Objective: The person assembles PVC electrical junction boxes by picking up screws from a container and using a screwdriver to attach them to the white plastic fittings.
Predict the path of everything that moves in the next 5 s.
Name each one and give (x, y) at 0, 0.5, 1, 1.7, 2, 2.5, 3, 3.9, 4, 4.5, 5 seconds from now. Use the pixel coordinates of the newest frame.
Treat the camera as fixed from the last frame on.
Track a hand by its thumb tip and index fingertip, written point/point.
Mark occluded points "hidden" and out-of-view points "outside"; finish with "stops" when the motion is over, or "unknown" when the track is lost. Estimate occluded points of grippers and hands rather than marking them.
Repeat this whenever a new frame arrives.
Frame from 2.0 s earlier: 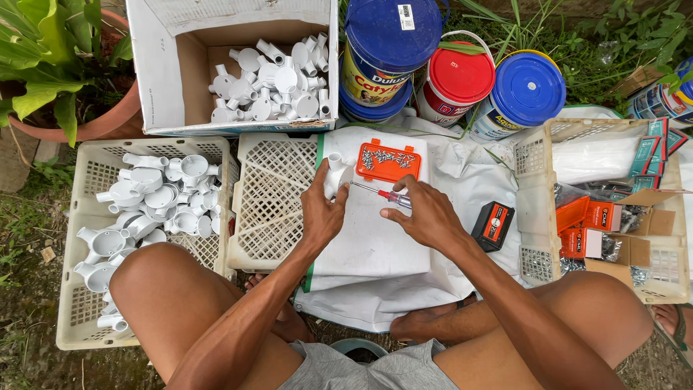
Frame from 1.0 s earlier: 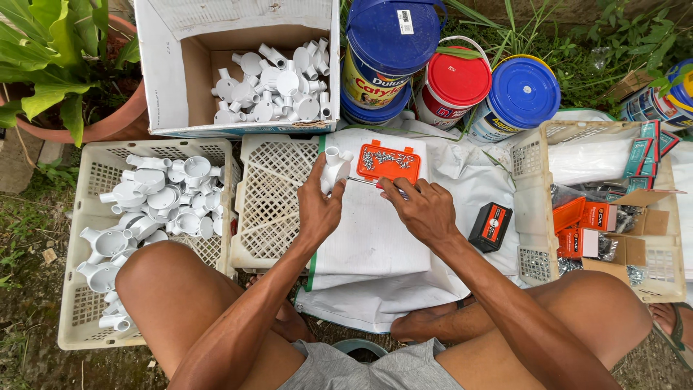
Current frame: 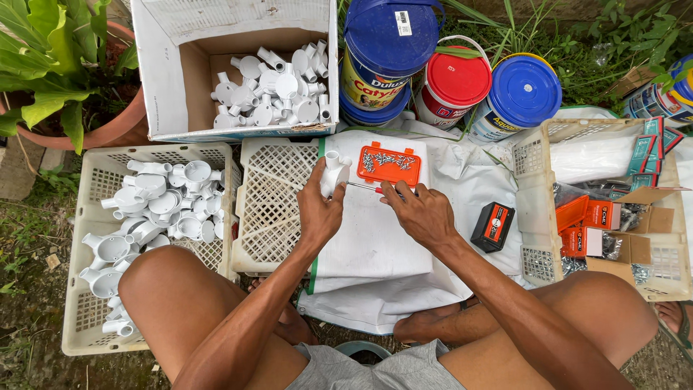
screwdriver with red and blue handle: (379, 190) (378, 198) (378, 199) (381, 195) (382, 203) (386, 196) (385, 200) (385, 205) (387, 205) (382, 199) (378, 202)
left hand: (342, 183)/(326, 158) (343, 188)/(329, 161) (345, 189)/(332, 161) (339, 184)/(321, 159) (350, 193)/(340, 162) (346, 186)/(328, 163) (353, 190)/(342, 160) (347, 192)/(336, 161) stops
right hand: (387, 195)/(383, 184) (379, 211)/(386, 192) (381, 201)/(378, 195) (383, 197)/(389, 193) (386, 199)/(382, 206) (386, 200)/(388, 196) (391, 198)/(385, 197) (384, 199)/(377, 206) (380, 216)/(382, 194) (385, 198)/(374, 189) (387, 197)/(375, 194)

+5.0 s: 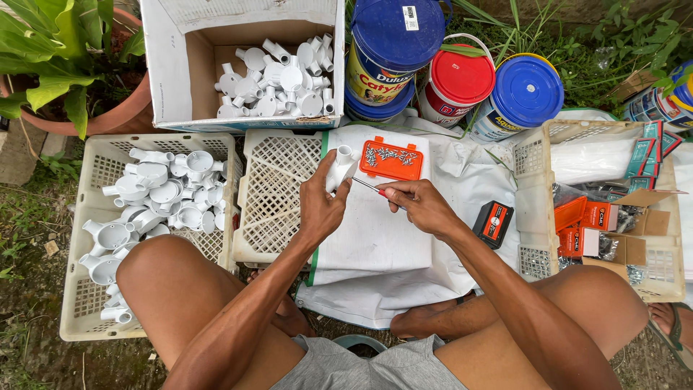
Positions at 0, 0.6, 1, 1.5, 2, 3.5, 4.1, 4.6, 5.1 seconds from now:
screwdriver with red and blue handle: (382, 192) (374, 203) (393, 198) (393, 198) (393, 198) hidden hidden hidden hidden
white PVC junction box with lid: (340, 169) (341, 171) (356, 187) (364, 192) stops
left hand: (348, 183)/(337, 151) (342, 171)/(329, 160) (359, 190)/(349, 170) (367, 199)/(358, 176) (366, 200)/(356, 176) (373, 207)/(364, 183) stops
right hand: (389, 191)/(377, 188) (383, 210)/(380, 198) (417, 168)/(414, 163) (409, 169)/(407, 165) (408, 176)/(404, 173) (372, 191)/(369, 187) (371, 192)/(369, 189) stops

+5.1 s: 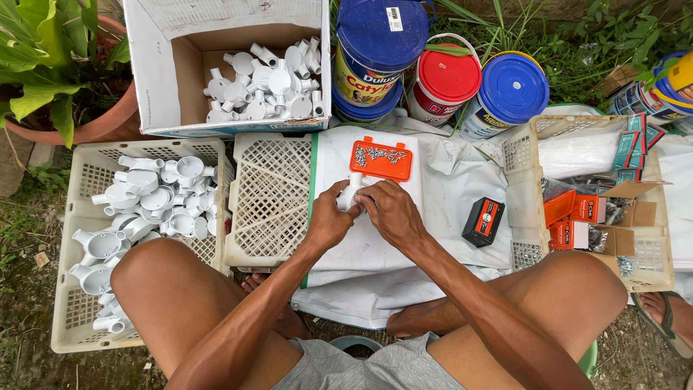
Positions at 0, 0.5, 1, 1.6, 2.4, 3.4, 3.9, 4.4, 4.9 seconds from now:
screwdriver with red and blue handle: hidden (375, 191) (386, 183) (376, 193) (378, 205) (376, 200) (375, 206) (378, 201) (378, 210)
white PVC junction box with lid: (350, 194) (343, 187) (325, 175) (329, 176) (337, 175) (332, 179) (336, 182) stops
left hand: (359, 207)/(350, 184) (354, 199)/(339, 174) (340, 184)/(326, 164) (344, 185)/(331, 164) (349, 187)/(341, 159) (343, 188)/(333, 167) (343, 196)/(334, 171) (346, 199)/(333, 181) (343, 200)/(336, 173)
right hand: (359, 195)/(358, 193) (390, 188)/(392, 184) (401, 195)/(401, 189) (383, 201)/(384, 195) (384, 204)/(376, 221) (379, 213)/(385, 197) (381, 206)/(372, 210) (385, 209)/(385, 196) (384, 202)/(378, 219)

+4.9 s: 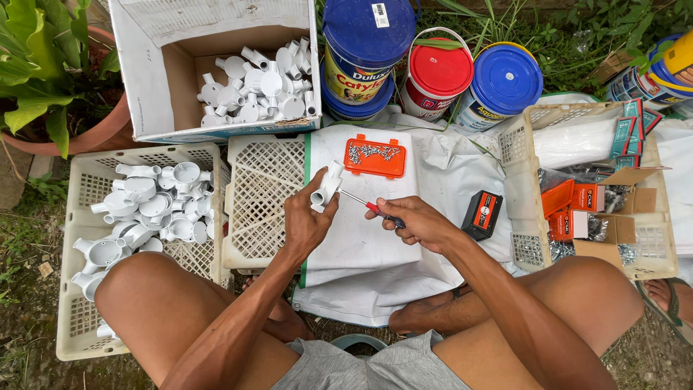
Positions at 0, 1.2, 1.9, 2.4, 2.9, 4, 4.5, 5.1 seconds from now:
screwdriver with red and blue handle: (371, 207) (364, 194) (363, 198) (361, 196) (362, 195) (360, 190) (361, 197) (363, 205)
right hand: (376, 199)/(371, 217) (374, 204)/(361, 192) (363, 211)/(365, 184) (366, 203)/(358, 195) (367, 211)/(367, 180) (365, 198)/(356, 186) (368, 199)/(357, 194) (370, 207)/(360, 203)

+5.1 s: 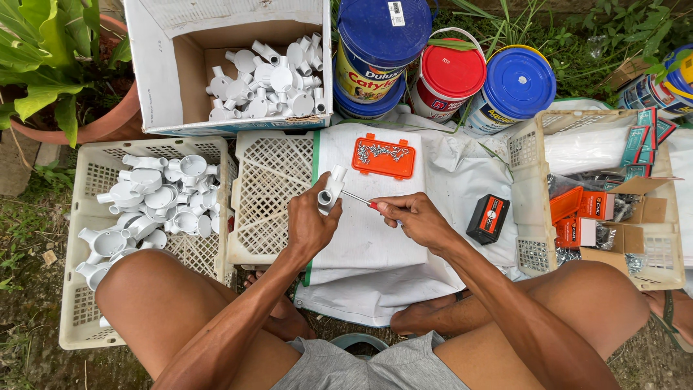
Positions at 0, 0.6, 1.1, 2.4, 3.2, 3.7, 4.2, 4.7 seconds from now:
white PVC junction box with lid: (331, 190) (306, 154) (265, 79) hidden hidden hidden hidden hidden
white three-way PVC junction box: hidden hidden hidden hidden hidden hidden (298, 183) (354, 173)
left hand: (338, 203)/(328, 176) (309, 150)/(294, 147) (277, 89)/(256, 84) (155, 194)/(157, 192) (188, 311)/(177, 294) (171, 212)/(182, 219) (286, 159)/(297, 165) (346, 150)/(353, 161)
right hand: (380, 207)/(369, 202) (390, 204)/(380, 196) (381, 216)/(373, 205) (375, 220)/(378, 194) (361, 225)/(368, 202) (372, 213)/(375, 192) (408, 166)/(400, 160) (398, 163)/(396, 155)

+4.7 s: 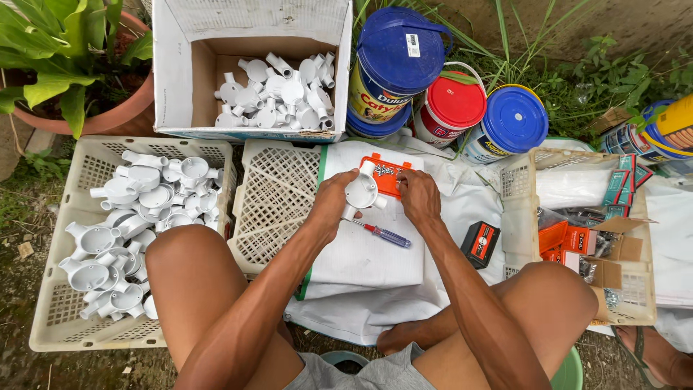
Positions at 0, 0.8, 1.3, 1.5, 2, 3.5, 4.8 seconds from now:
white three-way PVC junction box: (362, 192) (359, 189) (345, 189) (347, 195) (342, 214) (354, 209) (391, 193)
round white plastic lid: hidden hidden hidden hidden hidden (339, 211) (387, 194)
left hand: (357, 169)/(361, 180) (357, 168)/(361, 175) (335, 170)/(342, 178) (337, 176)/(345, 182) (271, 183)/(277, 184) (333, 208)/(332, 191) (380, 193)/(369, 182)
right hand: (401, 185)/(398, 177) (397, 188)/(398, 181) (401, 194)/(397, 189) (393, 178)/(389, 176) (356, 210)/(357, 203) (367, 209)/(368, 199) (395, 213)/(395, 194)

